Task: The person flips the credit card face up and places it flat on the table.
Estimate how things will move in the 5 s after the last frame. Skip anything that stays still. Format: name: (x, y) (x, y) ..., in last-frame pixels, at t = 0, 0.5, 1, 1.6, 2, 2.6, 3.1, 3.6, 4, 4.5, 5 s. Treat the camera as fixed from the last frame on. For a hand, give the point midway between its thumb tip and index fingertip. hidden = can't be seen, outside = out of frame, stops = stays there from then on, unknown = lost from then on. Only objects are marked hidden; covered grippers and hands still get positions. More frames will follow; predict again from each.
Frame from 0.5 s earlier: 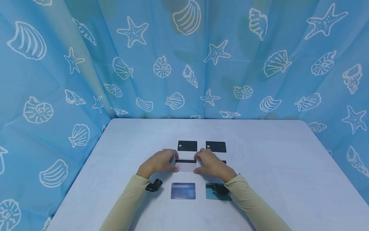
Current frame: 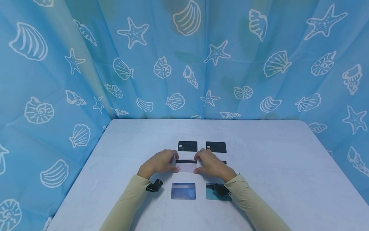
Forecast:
left hand: (182, 163) (182, 162) (182, 163) (182, 162) (185, 160) (188, 160) (190, 161) stops

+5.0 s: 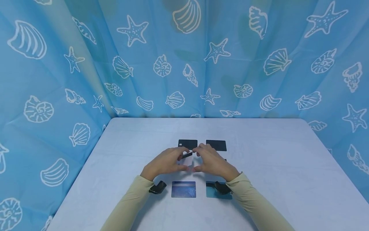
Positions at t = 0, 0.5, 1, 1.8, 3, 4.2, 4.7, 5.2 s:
left hand: (192, 159) (192, 158) (192, 157) (194, 157) (190, 153) (185, 152) (183, 153) (182, 155)

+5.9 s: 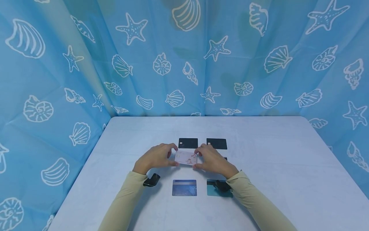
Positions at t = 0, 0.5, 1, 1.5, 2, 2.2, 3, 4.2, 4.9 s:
right hand: (196, 160) (196, 160) (196, 160) (196, 161) (196, 160) (196, 160) (196, 161) (197, 161) (200, 151)

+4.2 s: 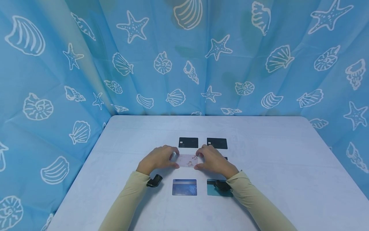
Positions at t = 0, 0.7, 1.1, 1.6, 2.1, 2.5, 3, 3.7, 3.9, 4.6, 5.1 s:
pink floral credit card: (226, 159) (226, 159) (226, 159) (226, 159) (226, 159) (226, 159) (226, 159) (226, 159) (226, 159) (228, 166) (229, 166)
left hand: (183, 159) (182, 155) (184, 146) (192, 143) (204, 145) (207, 149) (208, 152) (211, 159) stops
right hand: (197, 160) (201, 150) (209, 136) (221, 133) (223, 140) (222, 146) (221, 150) (222, 160) stops

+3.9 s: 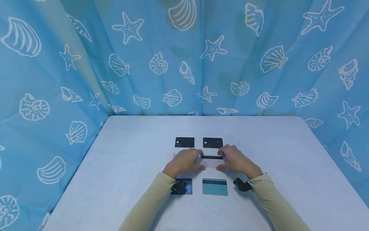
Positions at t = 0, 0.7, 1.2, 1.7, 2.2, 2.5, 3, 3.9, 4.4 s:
left hand: (206, 159) (206, 158) (206, 158) (206, 158) (206, 158) (206, 158) (207, 157) (215, 156) (217, 156)

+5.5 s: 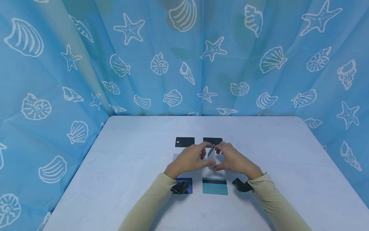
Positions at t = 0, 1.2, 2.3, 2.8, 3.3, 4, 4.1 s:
left hand: (215, 153) (215, 149) (209, 150) (207, 154) (207, 157) stops
right hand: (215, 159) (215, 157) (222, 158) (223, 158) stops

